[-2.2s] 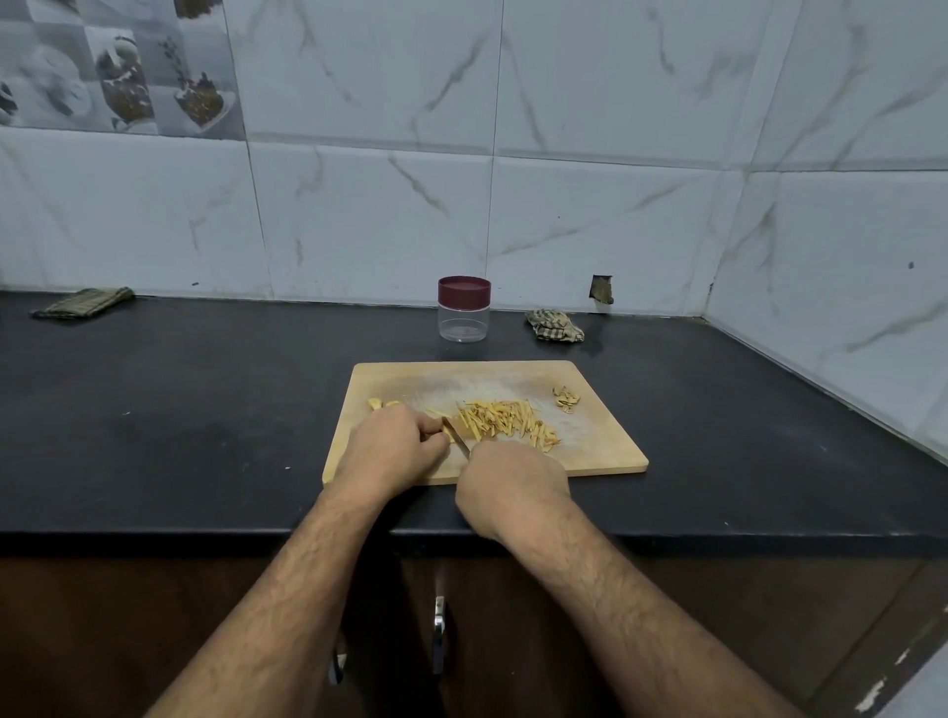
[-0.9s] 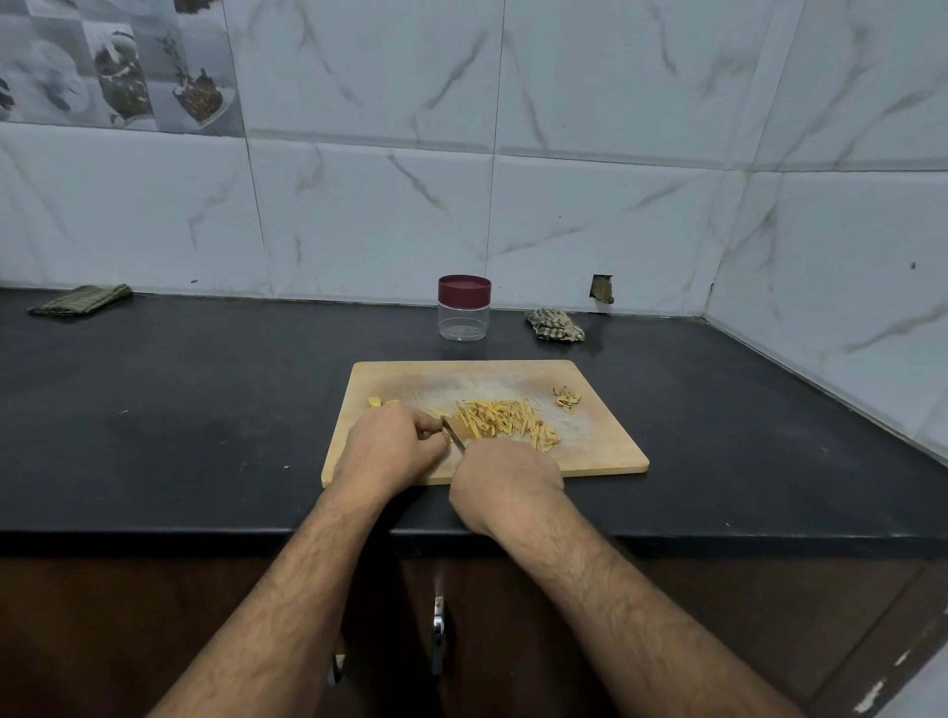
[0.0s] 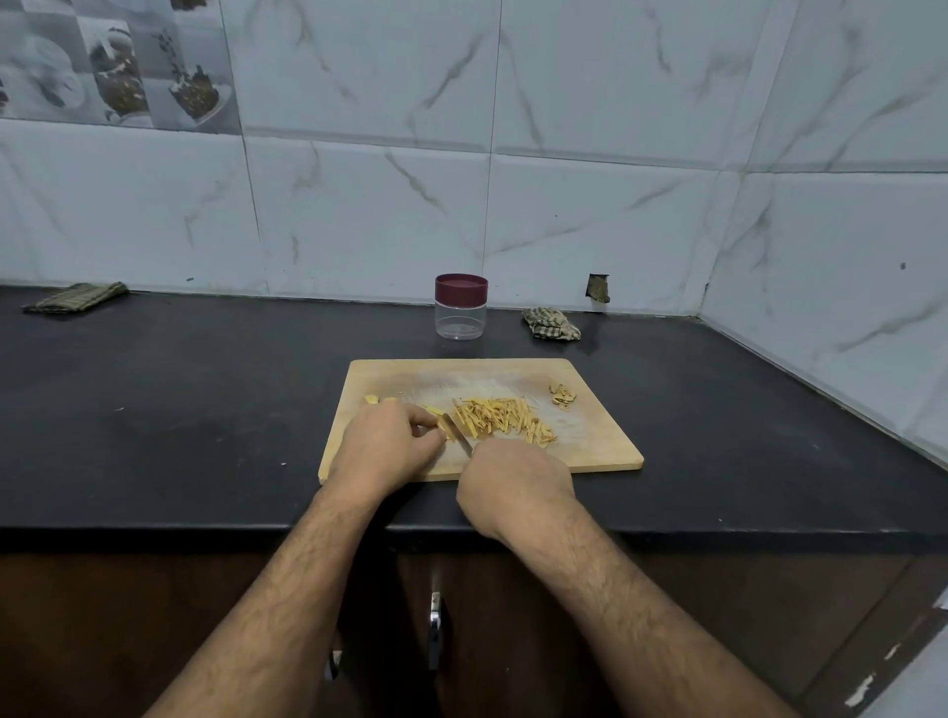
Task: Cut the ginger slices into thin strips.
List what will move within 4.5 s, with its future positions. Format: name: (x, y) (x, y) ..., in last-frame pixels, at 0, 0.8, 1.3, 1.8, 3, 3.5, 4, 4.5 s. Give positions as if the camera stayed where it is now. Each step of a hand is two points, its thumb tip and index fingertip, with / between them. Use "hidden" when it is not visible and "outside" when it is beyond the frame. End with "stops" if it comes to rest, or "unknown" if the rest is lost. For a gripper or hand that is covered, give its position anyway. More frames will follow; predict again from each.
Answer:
small knife with yellow handle: (464, 441) (452, 440) (467, 458) (466, 441) (453, 443) (457, 451) (475, 448) (487, 438)
left hand: (435, 428)/(439, 418) (436, 425)/(440, 424) (437, 427)/(437, 427) (422, 417)/(420, 426) (431, 423)/(418, 424) (434, 421)/(423, 425) (427, 424)/(419, 433) (391, 397)/(404, 393)
right hand: (480, 477)/(479, 465) (465, 469)/(463, 464) (487, 500)/(484, 489) (494, 483)/(481, 462) (469, 485)/(467, 465) (480, 505)/(475, 487) (495, 482)/(497, 501) (510, 462)/(503, 473)

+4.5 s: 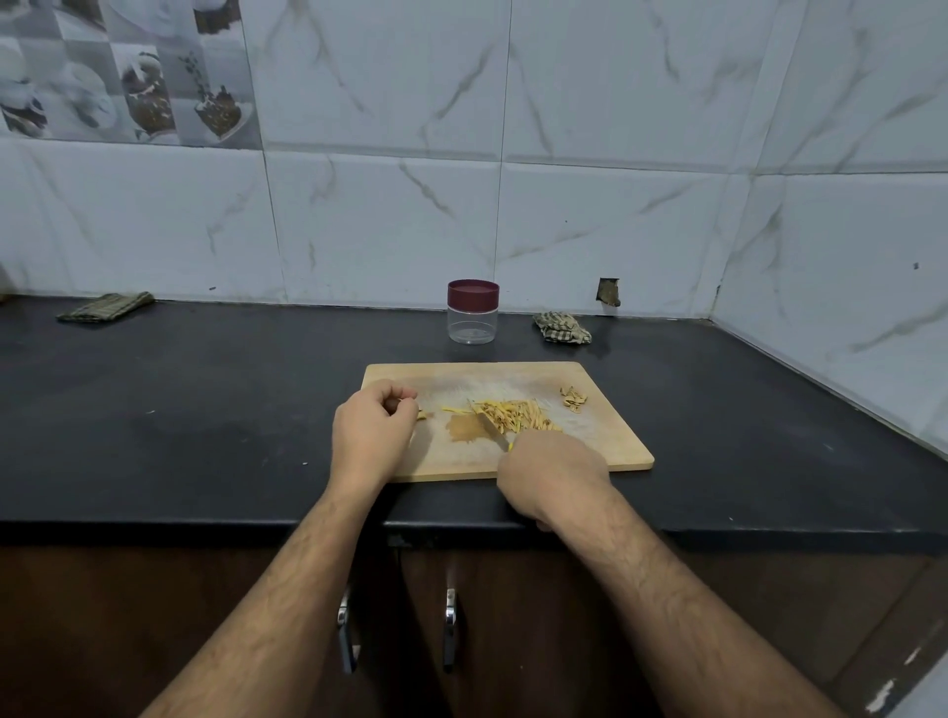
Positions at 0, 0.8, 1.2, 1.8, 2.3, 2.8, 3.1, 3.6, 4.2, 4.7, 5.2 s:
small knife with yellow handle: (499, 438) (474, 420) (485, 425) (488, 425) (488, 427) (484, 442) (478, 437) (472, 436) (487, 460) (476, 440) (480, 455)
ginger slice: hidden (395, 420) (395, 420) (395, 418) (454, 436) stops
left hand: (405, 399)/(419, 396) (382, 392)/(394, 382) (364, 389)/(368, 381) (404, 412)/(392, 404) (443, 408)/(444, 411) (454, 439)/(451, 421) (456, 442)/(454, 432) stops
right hand: (522, 461)/(515, 472) (493, 443)/(492, 455) (503, 454)/(502, 477) (500, 444)/(502, 467) (502, 451)/(501, 472) (503, 469)/(500, 470) (497, 468)/(495, 467) (488, 472)/(485, 463) (515, 508)/(504, 494) (492, 470)/(489, 463) (503, 502)/(497, 483)

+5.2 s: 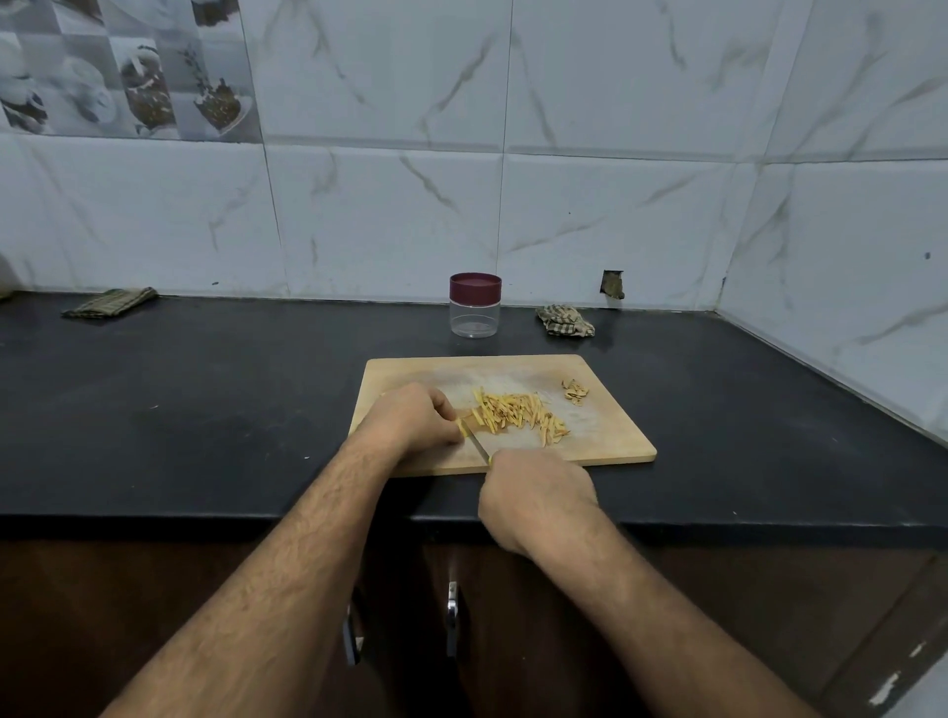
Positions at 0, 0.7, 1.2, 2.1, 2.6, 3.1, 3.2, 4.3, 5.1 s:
right hand: (505, 497)/(499, 478) (503, 487)/(498, 472) (510, 497)/(504, 483) (487, 465)/(488, 462) (509, 502)/(504, 493) (509, 479)/(501, 464) (501, 472)/(492, 451) (508, 490)/(499, 478) (491, 470)/(487, 464)

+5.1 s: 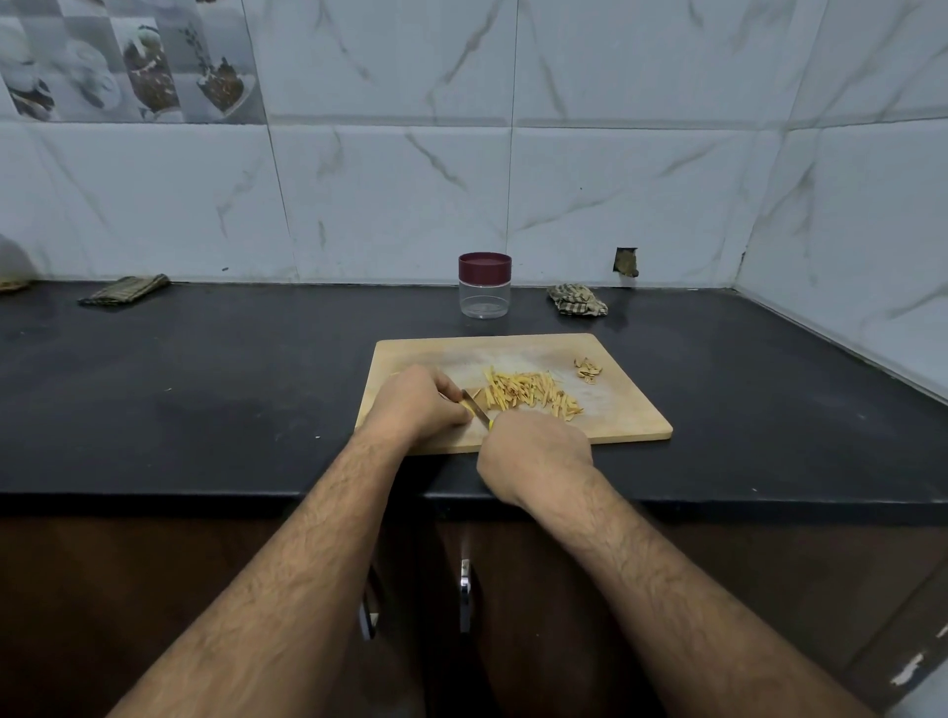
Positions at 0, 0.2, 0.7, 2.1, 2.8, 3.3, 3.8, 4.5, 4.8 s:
small knife with yellow handle: (481, 415) (477, 411) (491, 433) (490, 419) (485, 428) (490, 425) (488, 427) (486, 418) (482, 416)
right hand: (502, 446)/(498, 442) (497, 448)/(494, 433) (517, 480)/(510, 467) (513, 456)/(502, 433) (509, 472)/(505, 462) (519, 470)/(509, 453) (515, 462)/(506, 450) (507, 450)/(501, 439) (498, 443)/(501, 436)

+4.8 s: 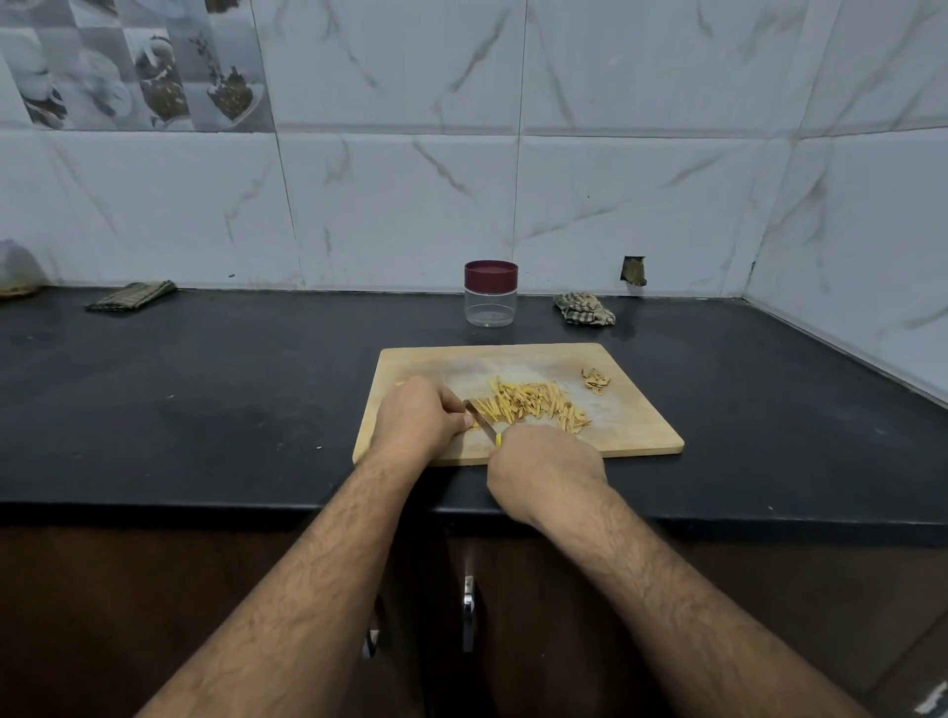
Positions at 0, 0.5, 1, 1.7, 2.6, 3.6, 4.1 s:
right hand: (504, 455)/(507, 448) (498, 470)/(496, 449) (513, 492)/(508, 471) (527, 470)/(517, 459) (499, 460)/(500, 457) (519, 472)/(509, 460) (501, 466)/(502, 460)

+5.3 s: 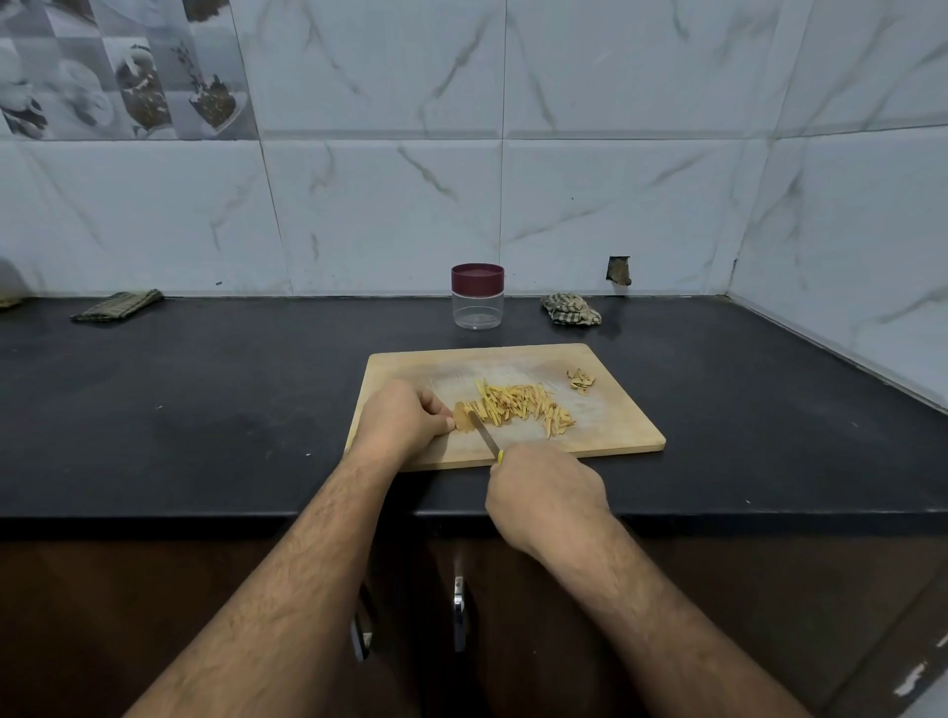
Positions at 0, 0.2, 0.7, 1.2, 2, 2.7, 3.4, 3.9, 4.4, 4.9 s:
small knife with yellow handle: (489, 440) (486, 439) (503, 426) (496, 432) (479, 407) (484, 409) (492, 417) (475, 433) (467, 438) (481, 444)
small ginger slice: hidden hidden hidden hidden (421, 406) (425, 404) (452, 423) stops
left hand: (450, 417)/(452, 420) (439, 411)/(447, 418) (415, 390)/(427, 387) (415, 393)/(427, 385) (381, 373)/(394, 357) (416, 397)/(433, 398) (446, 407)/(443, 415) (449, 427)/(452, 421) stops
right hand: (505, 478)/(507, 473) (502, 470)/(503, 473) (529, 458)/(522, 460) (518, 458)/(518, 463) (492, 429)/(497, 455) (493, 426)/(499, 456) (514, 440)/(513, 463) (490, 450)/(491, 460) (488, 473)/(483, 465) (500, 476)/(501, 477)

